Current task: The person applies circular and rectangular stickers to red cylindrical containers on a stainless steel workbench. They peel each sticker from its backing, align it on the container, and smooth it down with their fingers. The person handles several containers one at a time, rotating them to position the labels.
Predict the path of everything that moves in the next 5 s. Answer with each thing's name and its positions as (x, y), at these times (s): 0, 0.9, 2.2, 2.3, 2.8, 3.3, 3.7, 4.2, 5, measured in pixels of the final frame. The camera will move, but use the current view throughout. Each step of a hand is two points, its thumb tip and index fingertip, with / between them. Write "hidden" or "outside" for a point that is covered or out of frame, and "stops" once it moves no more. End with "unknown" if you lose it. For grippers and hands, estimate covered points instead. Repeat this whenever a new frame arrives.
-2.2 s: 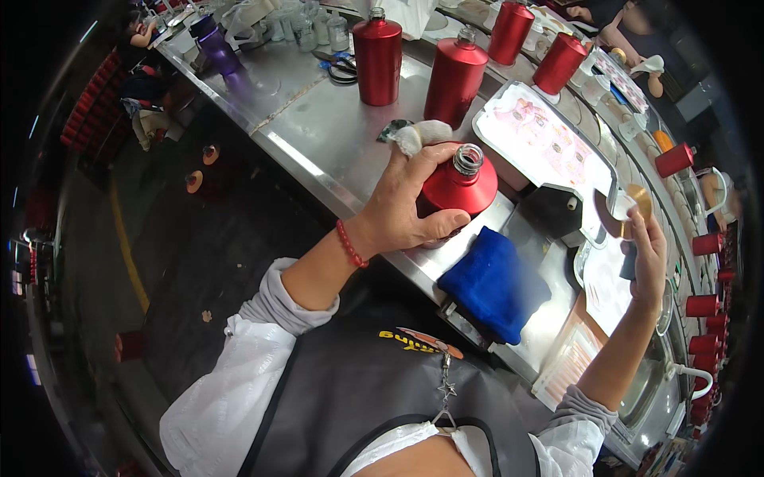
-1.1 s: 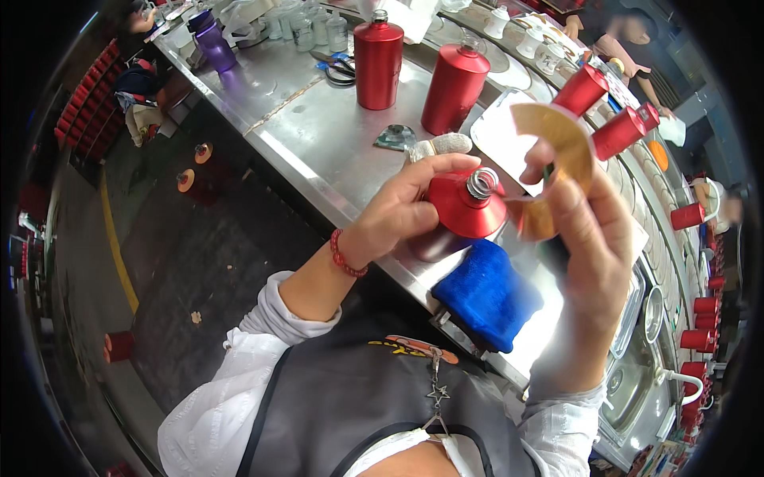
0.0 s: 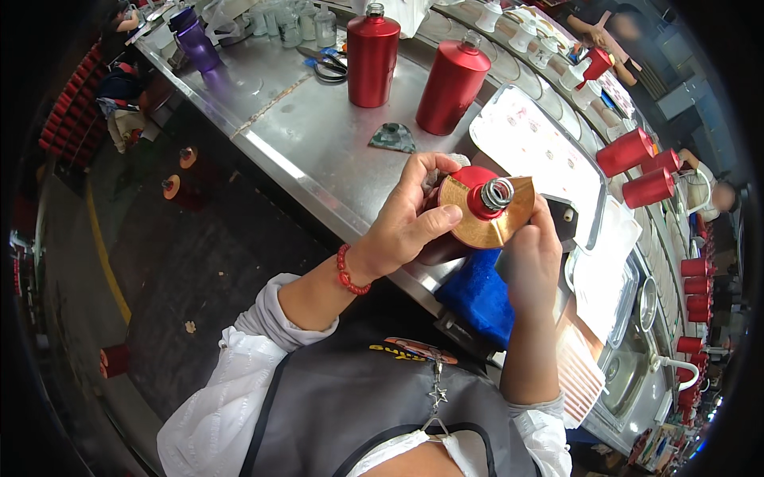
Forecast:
left hand: (457, 213)/(455, 165) (447, 219)/(449, 168) (454, 274)/(456, 219) (463, 290)/(458, 237) (463, 239)/(451, 177) (464, 259)/(451, 193) (480, 286)/(474, 246) (477, 249)/(451, 208) (468, 231)/(446, 177)
right hand: (521, 219)/(506, 195) (503, 222)/(503, 193) (493, 231)/(502, 197) (488, 231)/(499, 196) (502, 221)/(504, 198) (496, 226)/(504, 199) (498, 236)/(511, 217) (510, 223)/(511, 220) (512, 214)/(514, 203)

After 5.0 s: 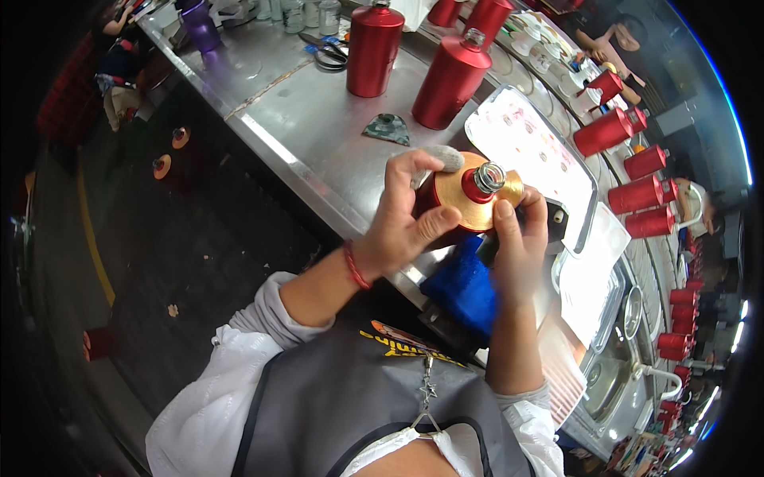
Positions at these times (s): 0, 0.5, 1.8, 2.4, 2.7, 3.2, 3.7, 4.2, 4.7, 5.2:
red cylindrical bottle: (460, 203) (450, 196) (463, 198) (454, 215) (454, 216) (451, 217) (448, 216) stops
gold ring sticker: (474, 196) (462, 189) (468, 190) (461, 206) stops
green and black scraper: (487, 249) (475, 252) (500, 232) hidden hidden hidden hidden hidden hidden hidden
left hand: (455, 216)/(436, 161) (450, 212)/(432, 162) (470, 262)/(473, 236) (442, 216)/(447, 157) (456, 224)/(456, 158) (461, 225)/(460, 157) (461, 220)/(465, 159) (458, 216)/(464, 155) (444, 201)/(467, 177) (428, 209)/(440, 159)
right hand: (499, 204)/(502, 194) (480, 200)/(490, 190) (507, 177)/(496, 166) (486, 226)/(496, 190) (476, 229)/(497, 192) (475, 227)/(495, 191) (481, 218)/(491, 191) (479, 218)/(491, 188) (458, 226)/(478, 184) (450, 253)/(479, 182)

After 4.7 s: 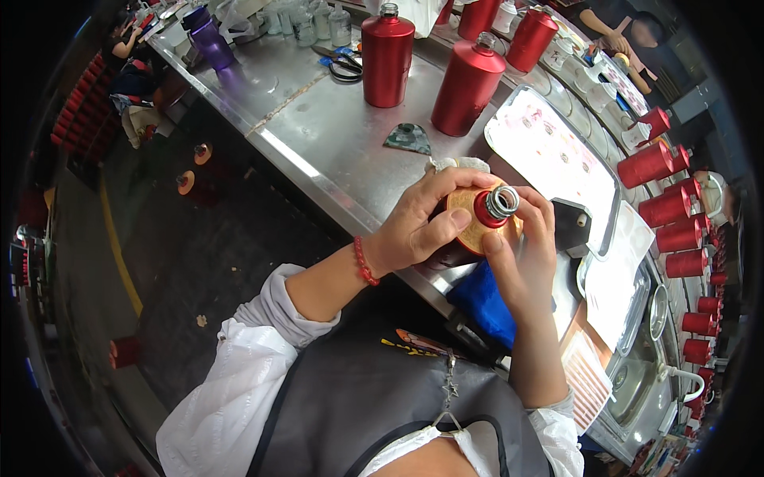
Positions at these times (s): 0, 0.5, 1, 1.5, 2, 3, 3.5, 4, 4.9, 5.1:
red cylindrical bottle: (472, 224) (475, 222) (473, 223) (468, 217) (472, 219) (463, 229) (473, 232) (476, 233) (485, 224) (491, 214)
gold ring sticker: (482, 218) (482, 214) (477, 213) (476, 208) (496, 197) (499, 203) (509, 202) (512, 204) (496, 221) (499, 210)
green and black scraper: hidden hidden hidden (549, 247) (532, 238) (543, 214) (550, 185) (550, 191) (529, 183) (534, 165)
left hand: (469, 214)/(491, 187) (453, 222)/(463, 170) (460, 258)/(484, 262) (477, 263)/(455, 161) (498, 247)/(478, 151) (496, 252)/(489, 163) (514, 248)/(498, 164) (507, 247)/(504, 166) (496, 253)/(481, 162) (497, 240)/(489, 166)
right hand: (484, 236)/(503, 193) (476, 264)/(503, 191) (466, 261)/(503, 191) (542, 248)/(551, 234) (513, 237)/(515, 226) (550, 183)/(542, 179) (551, 156)/(549, 151) (563, 169)/(554, 161) (525, 172)/(529, 163) (525, 155)/(530, 148)

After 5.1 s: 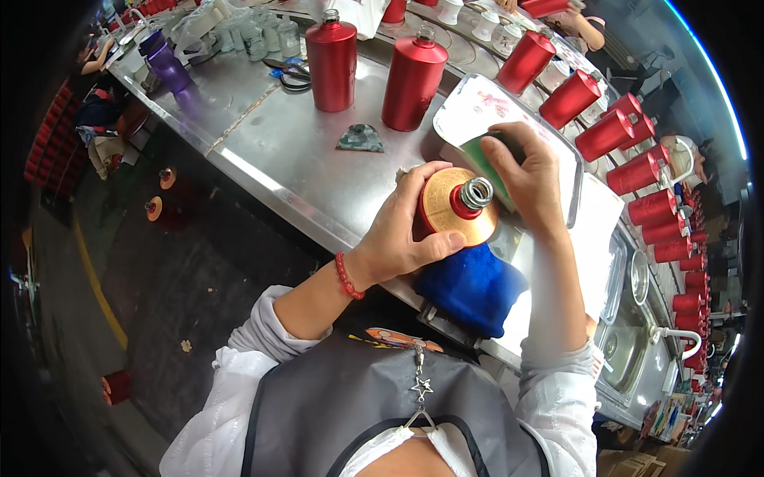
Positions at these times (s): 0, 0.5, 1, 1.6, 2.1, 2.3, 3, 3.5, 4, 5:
red cylindrical bottle: (451, 213) (455, 199) (449, 194) (448, 193) (446, 189) (447, 190) (453, 190) (455, 204) (450, 207) (506, 247)
gold ring sticker: (460, 207) (462, 194) (462, 186) (459, 187) (458, 182) (460, 182) (458, 180) (458, 195) (455, 201) hidden
green and black scraper: (493, 156) (502, 153) (465, 136) (463, 136) (450, 130) (461, 134) (469, 142) (472, 154) (474, 134) hidden
left hand: (460, 239)/(445, 164) (456, 212)/(453, 148) (458, 202)/(461, 158) (457, 202)/(455, 158) (453, 195)/(459, 156) (449, 192)/(461, 157) (447, 229)/(459, 201) (468, 245)/(431, 151) (450, 256)/(445, 160) (537, 199)/(528, 214)
right hand: (481, 147)/(487, 139) (489, 130)/(488, 125) (462, 129)/(464, 121) (442, 127)/(442, 119) (441, 125)/(442, 120) (455, 125)/(456, 121) (471, 132)/(469, 134) (472, 143)/(474, 141) (466, 128)/(470, 121) (578, 320)/(584, 296)

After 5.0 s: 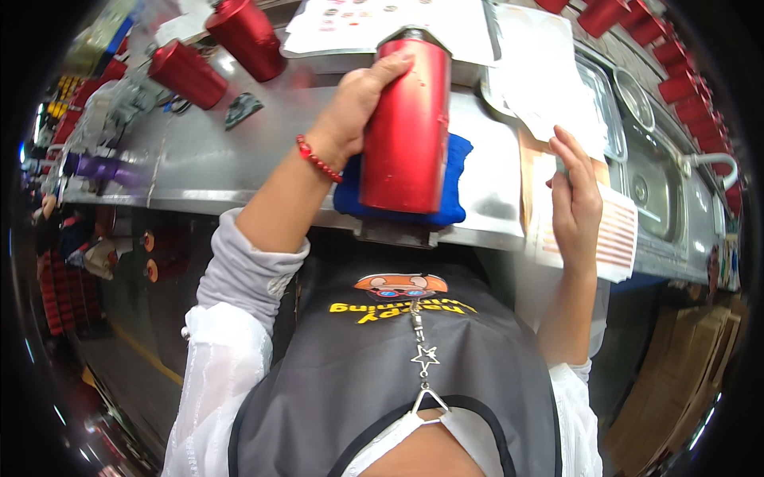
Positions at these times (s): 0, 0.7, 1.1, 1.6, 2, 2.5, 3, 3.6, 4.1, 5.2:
red cylindrical bottle: (407, 125) (411, 130) (407, 128) (401, 129) (396, 128) (388, 122) (403, 121) (410, 130) stops
translucent white cover sheet: (540, 72) (548, 90) (548, 84) (546, 85) (598, 70) (652, 312) hidden hidden hidden hidden
clear printed label sticker: hidden hidden hidden (422, 3) (422, 3) (422, 3) (422, 3) (422, 3) (450, 2) (582, 51)
left hand: (402, 52)/(419, 76) (380, 81)/(396, 76) (374, 85)/(391, 74) (363, 84)/(382, 75) (359, 78)/(381, 75) (342, 84)/(371, 77) (390, 216)/(353, 113) (407, 209)/(394, 123) (409, 202)/(391, 121) (412, 212)/(372, 116)
right hand: (562, 176)/(552, 141) (557, 129)/(561, 126) (572, 116)/(573, 120) (557, 92)/(573, 91) (630, 73)/(623, 68) (627, 329)/(628, 318) (667, 268)/(670, 255) (461, 22)/(435, 20) (496, 14)/(502, 12) (601, 55)/(609, 57)

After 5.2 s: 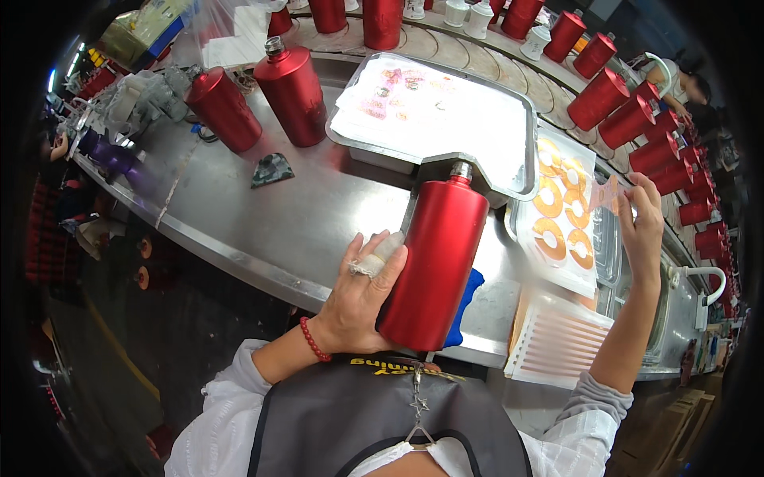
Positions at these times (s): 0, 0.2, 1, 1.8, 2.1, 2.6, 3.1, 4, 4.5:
clear printed label sticker: (608, 196) (577, 237) (448, 256) (436, 265) stops
left hand: (416, 333)/(402, 246) (412, 333)/(396, 244) (417, 325)/(397, 226) (449, 226)/(419, 165) (442, 222)/(420, 167) (440, 264)/(453, 209) (436, 290)/(448, 218) (409, 311)/(419, 209) (446, 198)/(440, 172)
right hand: (623, 197)/(630, 199) (627, 225)/(635, 229) (468, 196)/(483, 194) (451, 253)/(466, 207) (448, 257)/(462, 208) (444, 270)/(457, 218) (443, 278)/(464, 219) (439, 316)/(487, 236) (465, 223)/(491, 191)

